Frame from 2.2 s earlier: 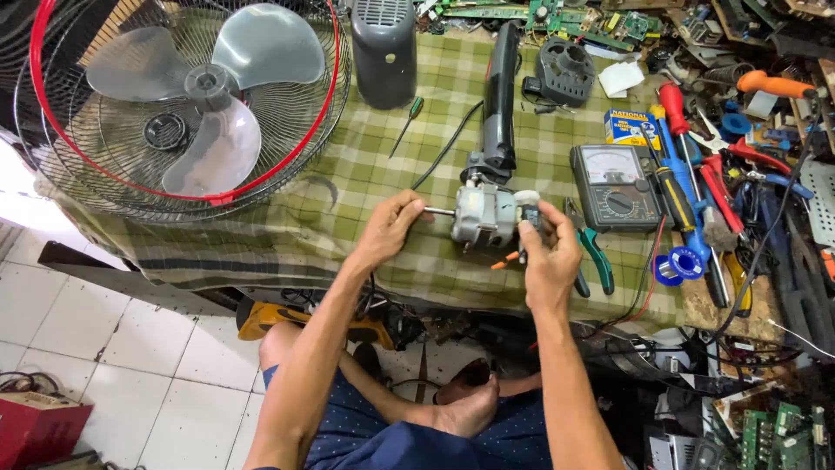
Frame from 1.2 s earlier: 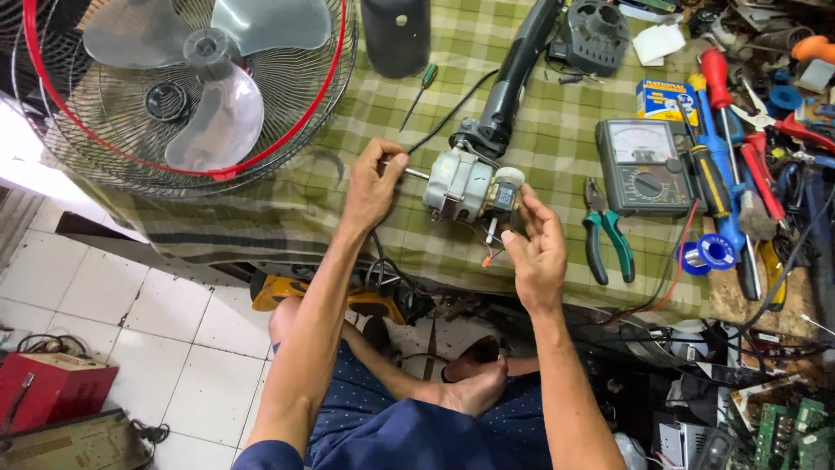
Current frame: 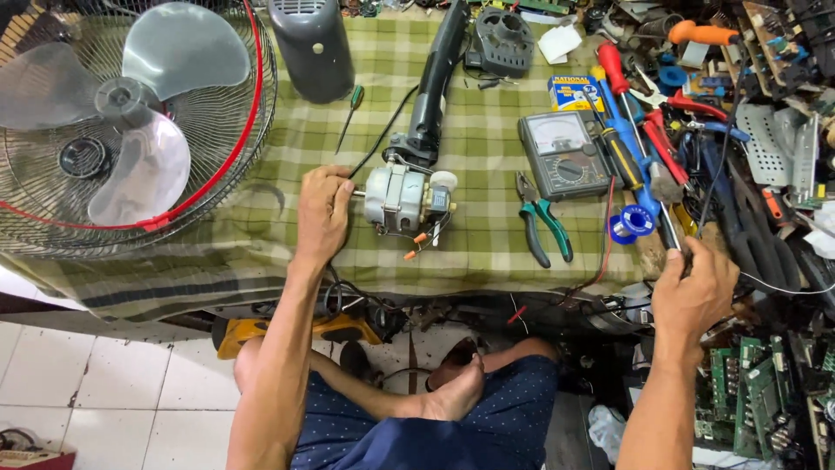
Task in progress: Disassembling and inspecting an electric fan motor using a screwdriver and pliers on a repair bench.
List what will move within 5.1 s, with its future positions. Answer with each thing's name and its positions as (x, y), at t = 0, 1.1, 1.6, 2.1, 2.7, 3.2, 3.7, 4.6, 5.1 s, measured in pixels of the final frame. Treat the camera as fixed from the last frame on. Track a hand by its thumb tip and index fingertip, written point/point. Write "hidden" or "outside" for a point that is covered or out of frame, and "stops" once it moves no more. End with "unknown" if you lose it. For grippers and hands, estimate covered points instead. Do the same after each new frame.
fan motor with black neck: (399, 198) (400, 197) (398, 199) (396, 198) (406, 190) (388, 190) (359, 193) (364, 209) (362, 209)
long red-handled screwdriver: (625, 99) hidden hidden (561, 394) (489, 367) (521, 310) (501, 300) (518, 321) (531, 298)
left hand: (347, 182)/(351, 192) (347, 181)/(350, 190) (346, 183)/(347, 189) (356, 199)/(366, 181) (427, 181)/(409, 160) (398, 176)/(396, 159) (363, 182)/(368, 168) (367, 225)/(400, 207) (326, 247)/(336, 235)

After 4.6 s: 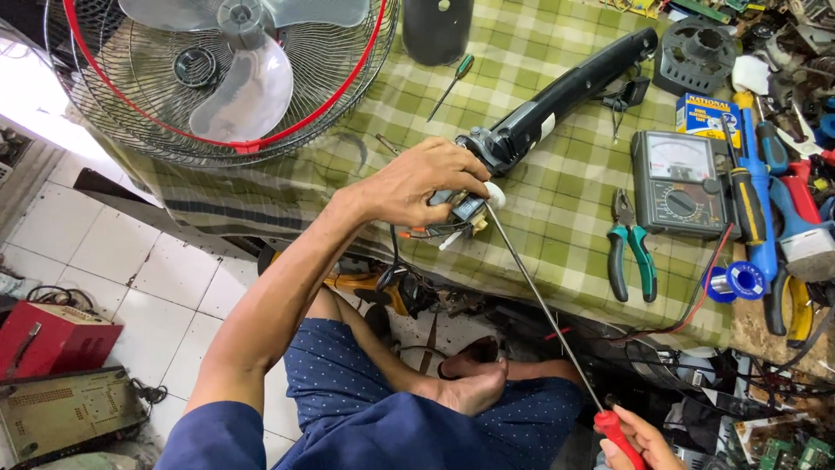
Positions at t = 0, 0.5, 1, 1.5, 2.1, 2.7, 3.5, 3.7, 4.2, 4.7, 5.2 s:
fan motor with black neck: (450, 189) (449, 188) (441, 186) (446, 188) (459, 174) (465, 167) (468, 154) (470, 156) (468, 163) (467, 175) (470, 175)
long red-handled screwdriver: (565, 346) (589, 328) (590, 282) (586, 233) (580, 179) stops
orange wire cap: (496, 233) (496, 233) hidden hidden hidden (506, 214) (508, 203) (510, 204) hidden hidden hidden
left hand: (449, 206)/(488, 197) (403, 219)/(414, 209) (420, 227)/(424, 225) (451, 252)/(455, 239) (495, 220)/(500, 208) (501, 221)/(507, 208) (502, 221)/(507, 203) (504, 221)/(510, 206) (509, 230)/(510, 216) (512, 237)/(517, 226) (512, 240)/(527, 241)
right hand: (604, 446)/(615, 409) (594, 429)/(613, 393) (572, 375)/(605, 348) (568, 310)/(589, 284) (570, 252)/(581, 223) (608, 166)/(621, 147) (635, 47)/(629, 43) (611, 101)/(610, 63) (616, 83)/(619, 78) (504, 238)/(516, 238) (524, 249)/(527, 248)

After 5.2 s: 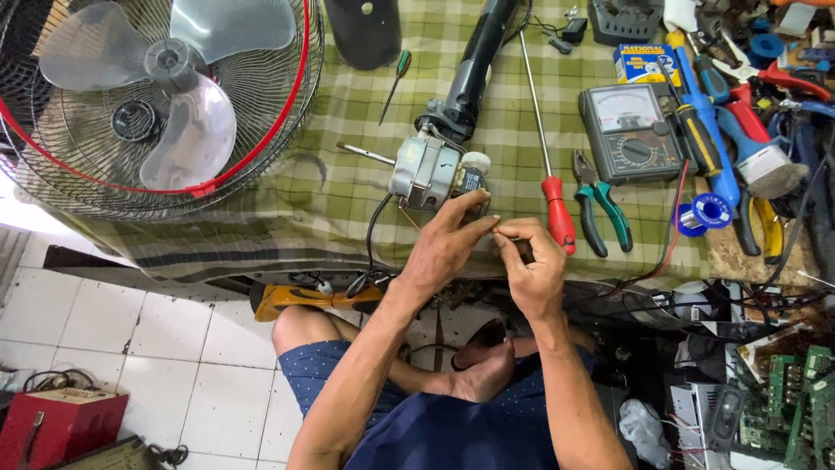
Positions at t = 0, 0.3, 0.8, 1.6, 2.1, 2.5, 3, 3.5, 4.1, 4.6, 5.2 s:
left hand: (484, 223)/(498, 221) (482, 229)/(491, 230) (482, 230)/(486, 233) (487, 223)/(493, 221) (486, 228)/(492, 234) (485, 226)/(493, 223) (481, 232)/(484, 233) (477, 241)/(479, 240) (476, 242)/(484, 236) (477, 251)/(480, 239) (465, 271)/(472, 272)
right hand: (498, 230)/(501, 228) (499, 231)/(492, 239) (495, 232)/(494, 230) (492, 229)/(491, 243) (498, 234)/(501, 245) (497, 238)/(507, 226) (502, 239)/(503, 239) (493, 232)/(484, 248) (487, 245)/(489, 247) (495, 235)/(483, 242) (506, 227)/(504, 226)

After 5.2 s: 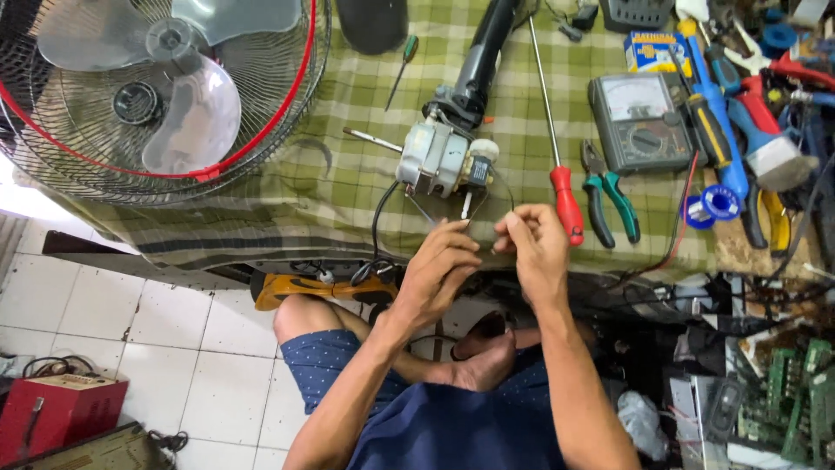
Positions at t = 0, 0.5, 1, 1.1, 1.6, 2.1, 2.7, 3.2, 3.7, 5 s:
orange wire cap: hidden (444, 234) hidden hidden hidden hidden hidden (470, 244) (472, 243) hidden
left hand: (472, 261)/(480, 262) (421, 249)/(421, 234) (450, 245)/(465, 233) (456, 239)/(468, 231) (468, 240)/(467, 225) (467, 237)/(460, 225) (466, 234)/(447, 234) (462, 231)/(438, 235) stops
right hand: (513, 217)/(511, 217) (504, 242)/(510, 241) (472, 243)/(468, 250) (472, 246)/(469, 250) (461, 253)/(465, 248) (467, 252)/(470, 253) (474, 244)/(456, 256) (476, 241)/(458, 250) (480, 238)/(458, 252) (481, 255)/(484, 253)

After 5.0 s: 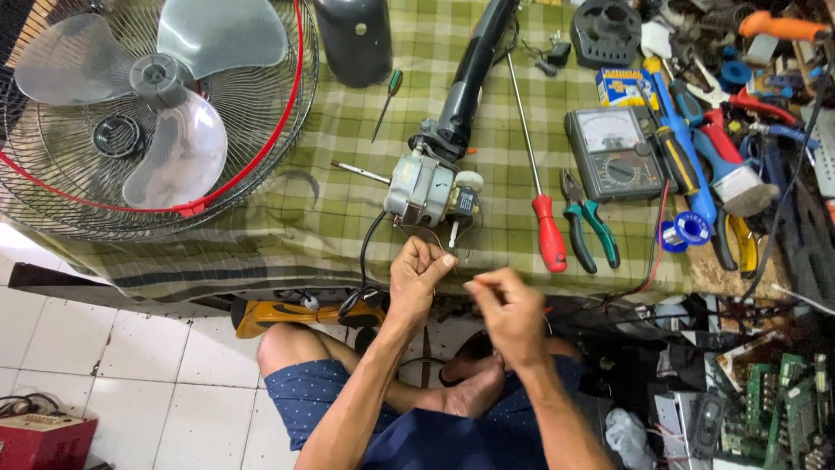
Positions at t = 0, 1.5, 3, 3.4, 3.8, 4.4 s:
red multimeter probe: (543, 317) (543, 317) (543, 317) (554, 320) (511, 354) (458, 397)
left hand: (452, 255)/(426, 264) (448, 264)/(455, 252) (436, 303)/(437, 294) (526, 317)/(527, 308) (481, 349)/(501, 386) (409, 343)/(433, 357)
right hand: (470, 284)/(472, 282) (456, 273)/(449, 280) (594, 298)/(601, 294) (571, 304)/(573, 299) (522, 347)/(497, 352) (570, 378)/(582, 365)

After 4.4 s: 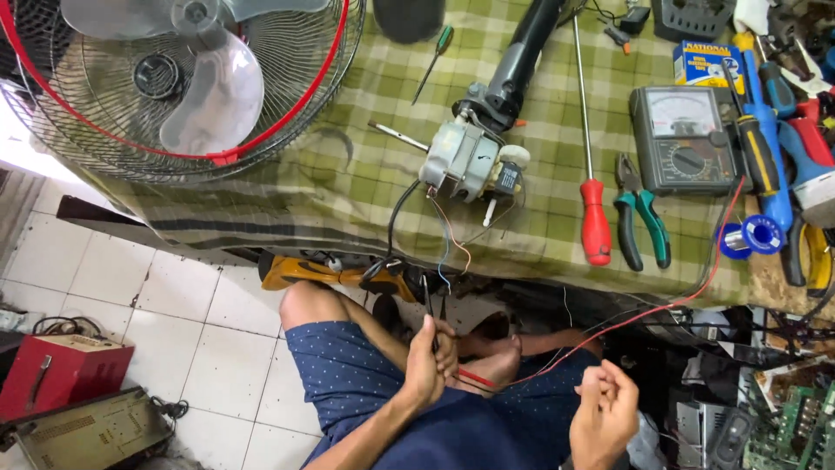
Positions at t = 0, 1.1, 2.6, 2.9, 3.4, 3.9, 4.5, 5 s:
red multimeter probe: (472, 377) (522, 273) (537, 263) (541, 261) (544, 269) (541, 266) hidden hidden
black multimeter probe: (431, 320) (450, 260) (463, 265) (462, 263) (496, 270) (493, 266) hidden hidden
left hand: (428, 318)/(451, 334) (455, 272)/(447, 239) (455, 264)/(459, 240) (455, 266)/(460, 243) (492, 274)/(487, 242) (500, 265)/(494, 238) (487, 261)/(497, 244) (488, 271)/(500, 275)
right hand: (593, 375)/(608, 363) (498, 261)/(515, 241) (520, 249)/(514, 238) (527, 251)/(521, 237) (536, 260)/(538, 251) (539, 258)/(540, 250) (477, 257)/(473, 252) (462, 252)/(456, 244)

